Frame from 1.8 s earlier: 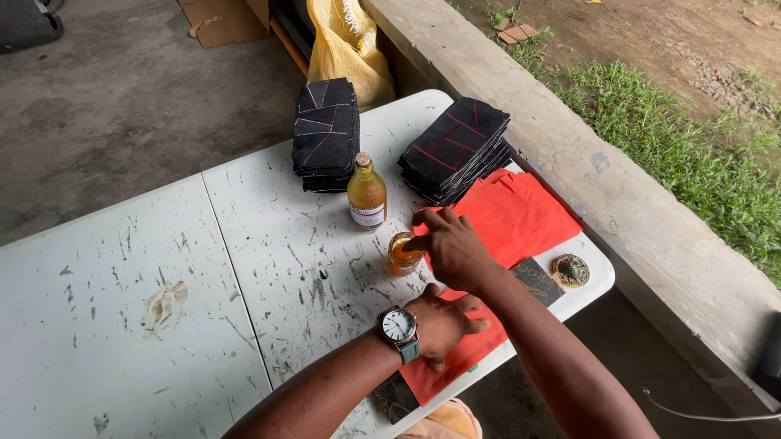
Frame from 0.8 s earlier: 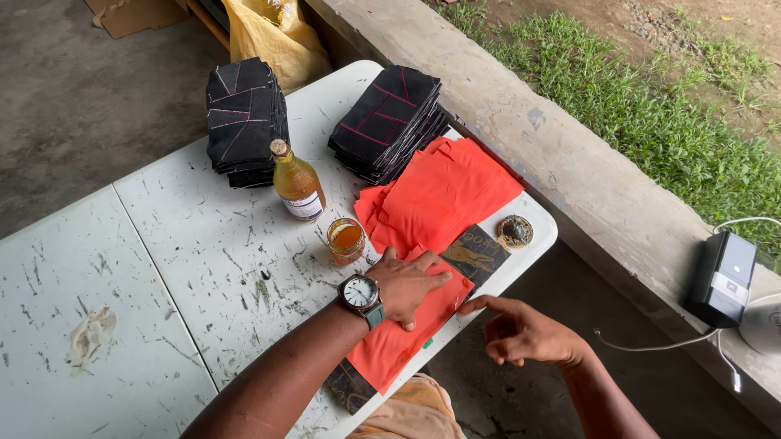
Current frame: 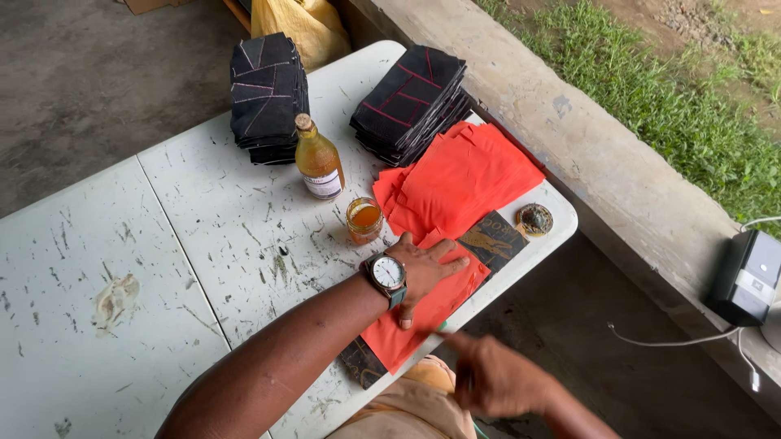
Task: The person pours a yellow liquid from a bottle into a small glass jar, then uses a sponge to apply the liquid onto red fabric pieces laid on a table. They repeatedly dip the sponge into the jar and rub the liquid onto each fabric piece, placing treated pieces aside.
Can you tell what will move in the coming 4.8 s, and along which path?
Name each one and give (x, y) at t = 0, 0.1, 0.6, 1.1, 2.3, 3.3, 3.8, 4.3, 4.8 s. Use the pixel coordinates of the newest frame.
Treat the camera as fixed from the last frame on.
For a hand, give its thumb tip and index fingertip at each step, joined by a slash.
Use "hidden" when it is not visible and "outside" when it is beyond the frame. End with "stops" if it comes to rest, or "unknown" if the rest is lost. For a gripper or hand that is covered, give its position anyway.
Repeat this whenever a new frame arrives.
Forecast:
red fabric piece: (425, 311) (424, 312) (429, 305) (422, 305) (419, 309) (419, 321) (405, 306) (397, 298) (393, 294)
left hand: (392, 334)/(466, 260) (393, 333)/(466, 261) (395, 332)/(466, 259) (389, 330)/(460, 259) (386, 332)/(458, 259) (420, 345)/(430, 265) (385, 278)/(373, 277) (388, 285)/(374, 275) (388, 307)/(386, 264)
right hand: (459, 386)/(425, 325) (451, 384)/(425, 322) (433, 404)/(399, 353) (461, 374)/(434, 326) (467, 368)/(443, 314) (517, 342)/(499, 300) (356, 240)/(349, 177) (389, 204)/(358, 196) (402, 213)/(371, 200)

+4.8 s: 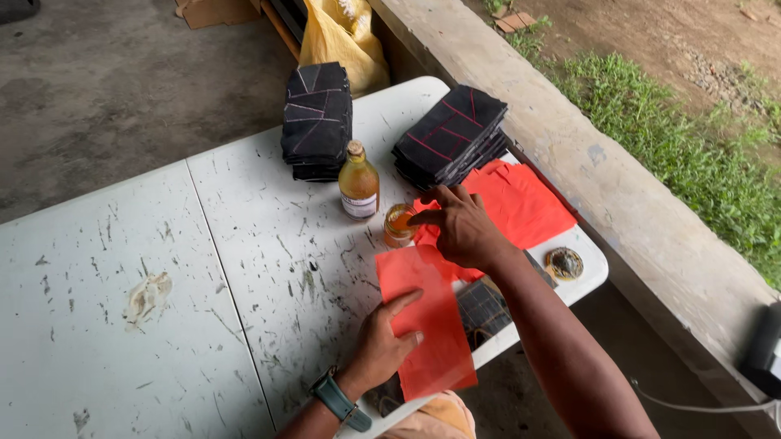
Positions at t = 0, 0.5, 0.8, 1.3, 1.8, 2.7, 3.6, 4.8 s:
red fabric piece: (427, 321) (415, 308) (416, 307) (418, 305) (418, 306) (419, 315) (417, 308) (457, 301)
left hand: (421, 334)/(421, 290) (424, 338)/(400, 283) (429, 344)/(403, 283) (428, 345)/(403, 285) (427, 342)/(407, 285) (424, 341)/(403, 280) (423, 339)/(401, 277) (466, 359)/(444, 278)
right hand: (441, 241)/(412, 225) (539, 381)/(505, 276) (510, 430)/(477, 341) (478, 436)/(452, 361) (462, 433)/(423, 371) (490, 397)/(466, 348) (461, 412)/(434, 370) (541, 363)/(542, 281)

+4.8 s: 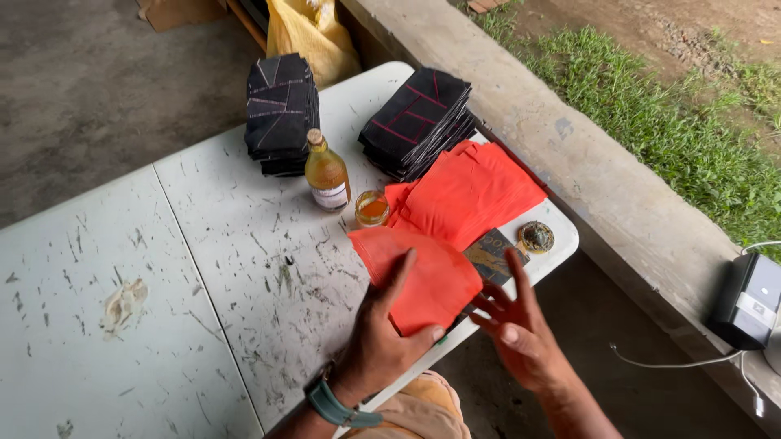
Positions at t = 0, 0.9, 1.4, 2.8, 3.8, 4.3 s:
red fabric piece: (421, 277) (417, 298) (391, 318) (403, 316) (408, 327) (410, 323)
left hand: (434, 331)/(407, 256) (398, 321)/(355, 279) (382, 335)/(342, 273) (388, 354)/(347, 296) (411, 346)/(437, 309) (407, 350)/(439, 304)
right hand: (501, 327)/(504, 251) (423, 227)/(390, 201) (403, 212)/(368, 210) (503, 332)/(491, 275) (491, 361)/(470, 302) (476, 369)/(452, 318)

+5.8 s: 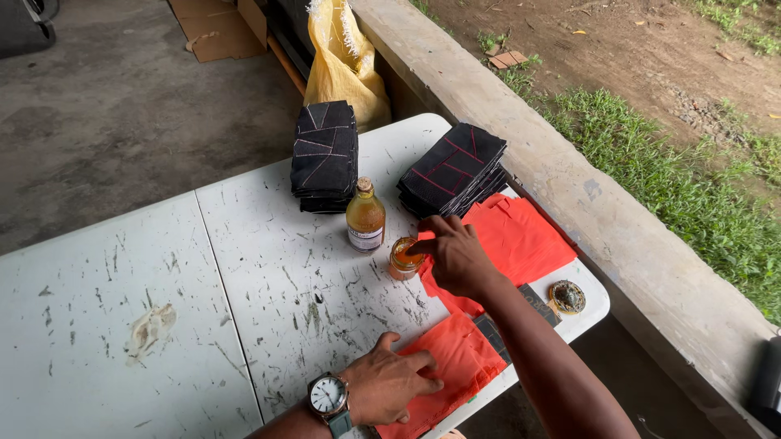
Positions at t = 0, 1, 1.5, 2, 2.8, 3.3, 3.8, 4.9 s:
red fabric piece: (444, 372) (440, 373) (440, 372) (438, 379) (435, 378) (437, 375) (434, 377) (428, 378)
left hand: (398, 421)/(437, 390) (380, 425)/(437, 370) (385, 425)/(440, 373) (377, 425)/(435, 377) (377, 428)/(442, 366) (384, 427)/(445, 367) (380, 428)/(443, 365) outside/(486, 422)
right hand: (440, 261)/(408, 254) outside/(409, 432) outside/(406, 436) (428, 274)/(416, 253) outside/(445, 415) outside/(405, 426) outside/(443, 414) (535, 410)/(511, 355)

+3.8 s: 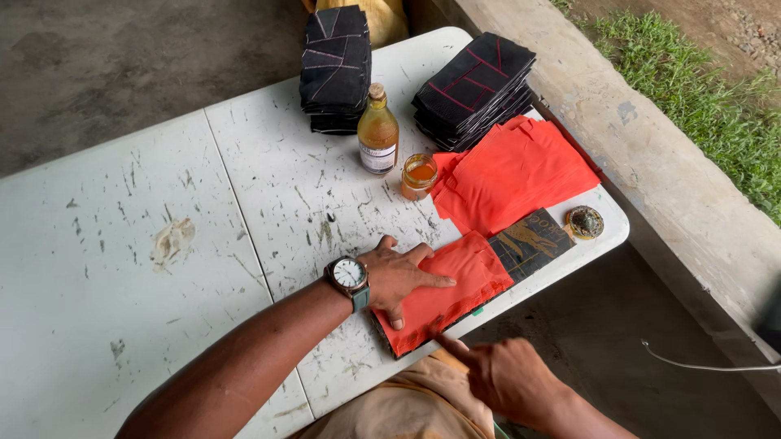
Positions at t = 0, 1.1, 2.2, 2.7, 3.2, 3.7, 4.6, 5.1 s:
red fabric piece: (441, 294) (426, 299) (446, 299) (427, 298) (431, 308) (496, 315) (445, 266) (446, 265)
left hand: (388, 336)/(449, 285) (457, 351)/(487, 329) (437, 305)/(460, 296) (453, 262)/(413, 266) (449, 281)/(443, 271) (494, 332)/(496, 319) (429, 235)/(427, 235) (430, 230)/(427, 224)
right hand: (474, 379)/(447, 327) (535, 328)/(516, 277) (555, 300)/(531, 266) (511, 217)/(495, 174) (449, 189)/(418, 186) (472, 194)/(437, 185) (528, 350)/(506, 287) (534, 363)/(490, 312)

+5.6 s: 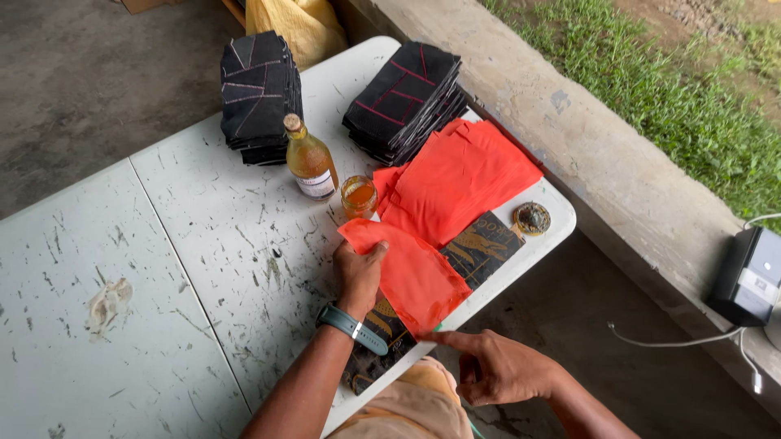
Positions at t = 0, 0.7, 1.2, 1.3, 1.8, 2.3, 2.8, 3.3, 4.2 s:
red fabric piece: (410, 274) (409, 275) (410, 272) (408, 276) (402, 266) (263, 238) (239, 205) (229, 200) (229, 200)
left hand: (385, 239)/(379, 235) (386, 242)/(379, 239) (384, 241)/(379, 238) (386, 244)/(381, 240) (399, 284)/(400, 254) (253, 217)/(239, 195) (226, 189)/(184, 158) (167, 186)/(120, 170) (392, 254)/(379, 251)
right hand: (476, 370)/(425, 323) (484, 345)/(452, 305) (465, 388)/(426, 347) (463, 378)/(431, 333) (509, 309)/(507, 254) (476, 254)/(496, 201) (436, 220)/(465, 156) (451, 205)/(473, 149) (422, 188)/(386, 168)

